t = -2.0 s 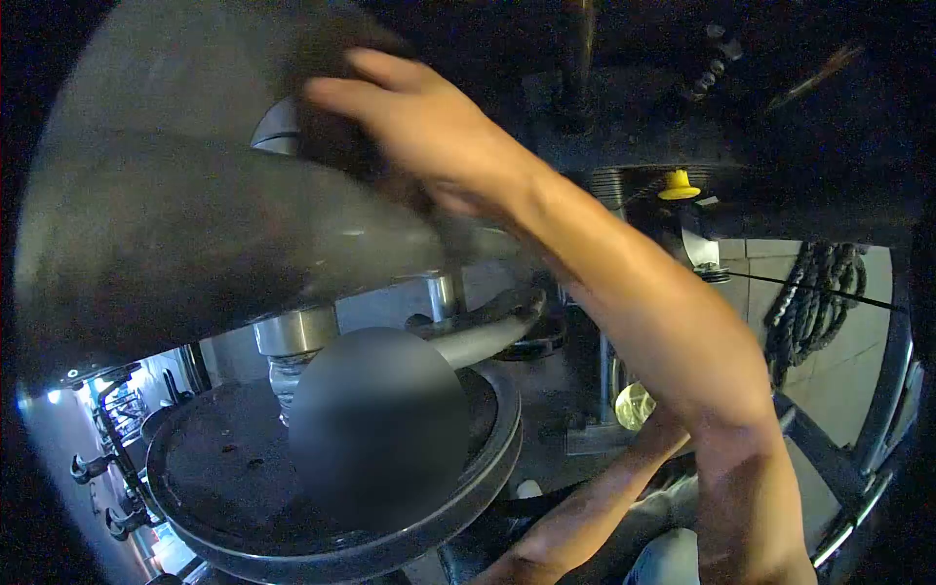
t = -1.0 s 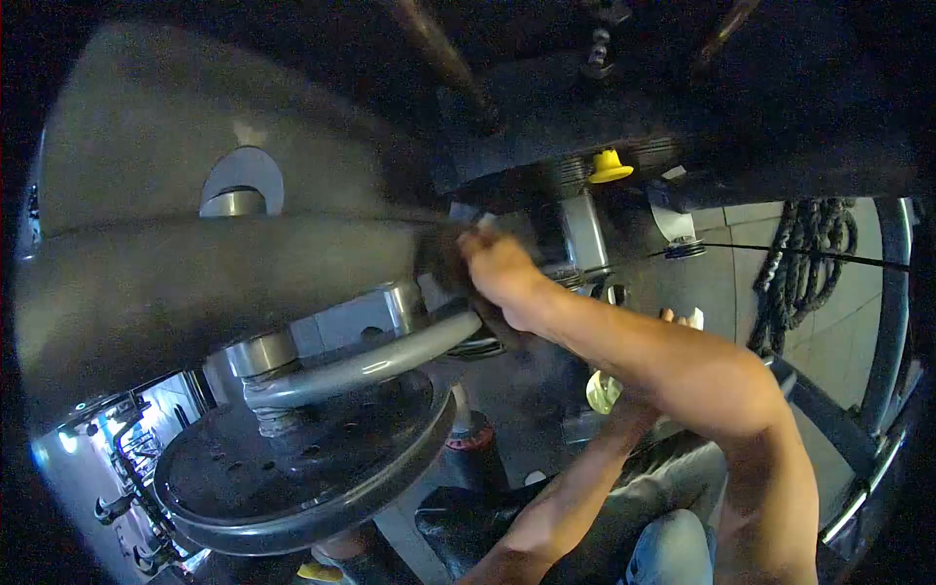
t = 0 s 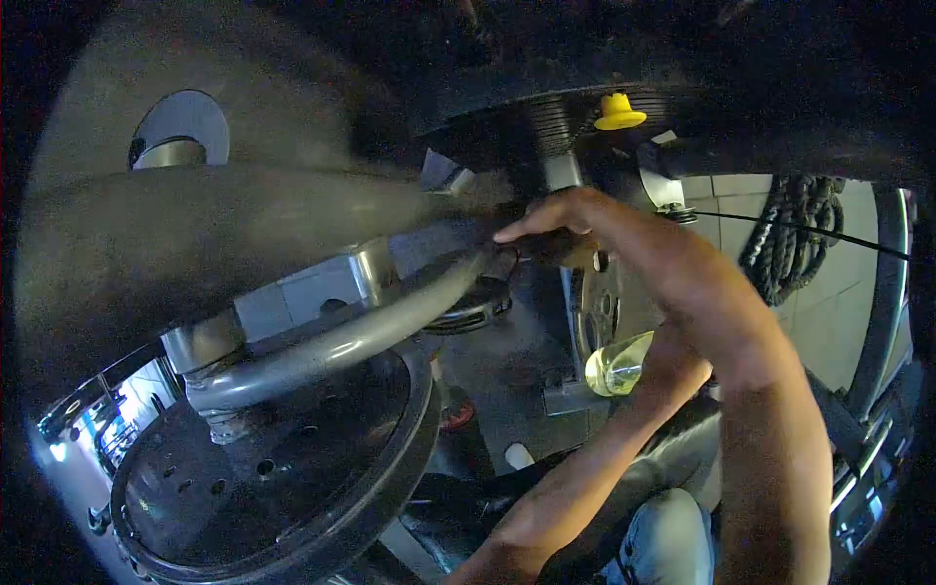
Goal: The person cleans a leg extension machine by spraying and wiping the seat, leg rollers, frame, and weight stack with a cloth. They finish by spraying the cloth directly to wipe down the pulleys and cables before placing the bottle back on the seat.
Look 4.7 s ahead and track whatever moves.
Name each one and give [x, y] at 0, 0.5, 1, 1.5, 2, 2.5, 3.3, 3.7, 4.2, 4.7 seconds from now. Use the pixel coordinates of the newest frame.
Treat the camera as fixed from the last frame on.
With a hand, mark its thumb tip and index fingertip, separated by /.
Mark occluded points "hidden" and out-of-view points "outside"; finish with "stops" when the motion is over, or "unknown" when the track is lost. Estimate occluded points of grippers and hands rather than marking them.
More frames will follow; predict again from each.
brown cleaning cloth: [548, 244] [302, 307] [371, 276] [496, 259] [467, 278] [750, 185] [670, 293] [509, 261] [575, 291] [515, 271]
spray bottle with white nozzle: [632, 363] [613, 382] [702, 328] [634, 362] [645, 371] [656, 359] [516, 409] [491, 423] [498, 427] [553, 467]
left hand: [706, 356]/[708, 325] [711, 365]/[719, 322] [710, 349]/[708, 316] [714, 346]/[705, 321] [716, 354]/[717, 319] [733, 335]/[714, 316] [488, 366]/[493, 381] [462, 395]/[458, 391] [476, 403]/[469, 396] [572, 515]/[561, 468]
right hand: [491, 220]/[498, 220] [338, 415]/[345, 364] [309, 439]/[336, 421] [535, 290]/[554, 286] [489, 368]/[469, 353] [775, 224]/[779, 194] [716, 251]/[717, 263] [488, 362]/[470, 336] [618, 311]/[619, 315] [433, 368]/[443, 369]

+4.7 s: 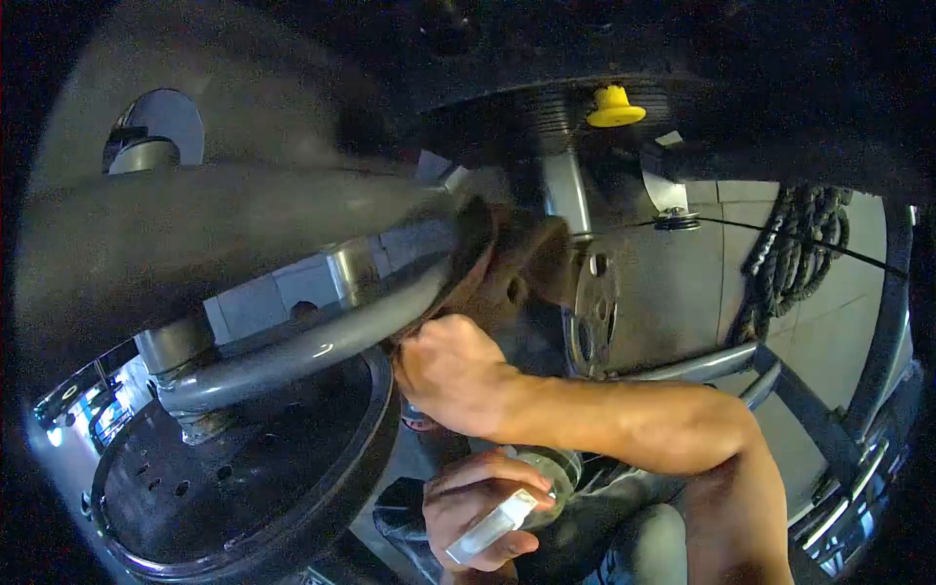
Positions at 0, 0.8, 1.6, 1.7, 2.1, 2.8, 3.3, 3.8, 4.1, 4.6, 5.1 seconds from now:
brown cleaning cloth: [500, 278] [567, 286] [575, 358] [552, 357] [465, 293] [464, 291] [489, 331] [525, 324] [450, 331] [440, 341] [465, 313]
spray bottle with white nozzle: [524, 497] [534, 466] [557, 485] [561, 484] [549, 502] [551, 492] [555, 512] [553, 512] [550, 506] hidden hidden
left hand: [537, 551]/[534, 495] [587, 477]/[556, 446] [621, 518]/[614, 484] [619, 531]/[618, 495] [597, 551]/[611, 516] [596, 556]/[613, 522] [596, 559]/[612, 527] [596, 556]/[607, 529] [594, 556]/[604, 526] unknown
right hand: [409, 378]/[420, 379] [588, 370]/[592, 354] [630, 426]/[605, 388] [607, 445]/[594, 387] [451, 389]/[414, 346] [448, 370]/[433, 332] [429, 367]/[426, 347] [417, 365]/[427, 354] [436, 324]/[449, 314] [492, 342]/[463, 304] [475, 332]/[487, 268]

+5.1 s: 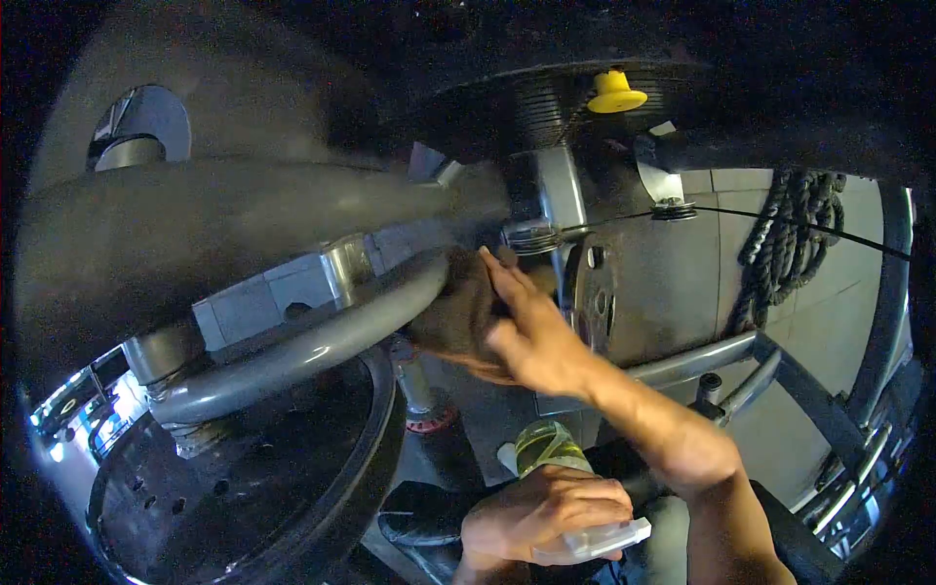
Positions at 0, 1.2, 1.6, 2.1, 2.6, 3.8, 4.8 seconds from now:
brown cleaning cloth: [465, 307] [484, 269] [681, 320] [688, 411] [679, 436] outside hidden
spray bottle with white nozzle: hidden [568, 479] [573, 479] [616, 491] [636, 461] [686, 554] [686, 554]
right hand: [477, 327]/[486, 261] [473, 239]/[466, 270] [753, 336]/[724, 314] [652, 454]/[671, 436] [659, 453]/[674, 438] outside unknown

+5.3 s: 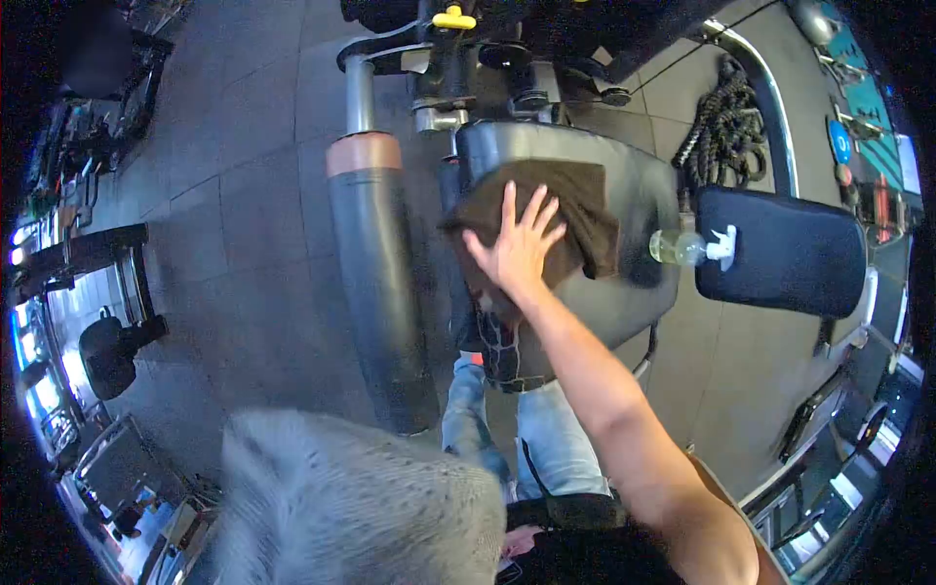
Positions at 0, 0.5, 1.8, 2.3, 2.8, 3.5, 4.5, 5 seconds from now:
brown cleaning cloth: [538, 222] [536, 158] outside [819, 335] [769, 427] [694, 274] [830, 451] [876, 365]
spray bottle with white nozzle: [689, 247] [689, 247] [689, 247] [689, 247] [689, 247] [687, 240] [821, 423] [873, 342]
grey towel: [358, 505] [680, 432] outside hidden hidden hidden hidden hidden
left hand: outside [576, 531]/[561, 524] outside [458, 493]/[459, 490] [467, 503]/[468, 498] [536, 493]/[529, 481] [823, 441]/[829, 425] [874, 354]/[880, 343]
right hand: [470, 237]/[515, 184] [468, 161]/[511, 116] outside [862, 327]/[847, 300] [818, 421]/[804, 408] [707, 232]/[710, 235] [833, 444]/[837, 430] [879, 371]/[880, 365]

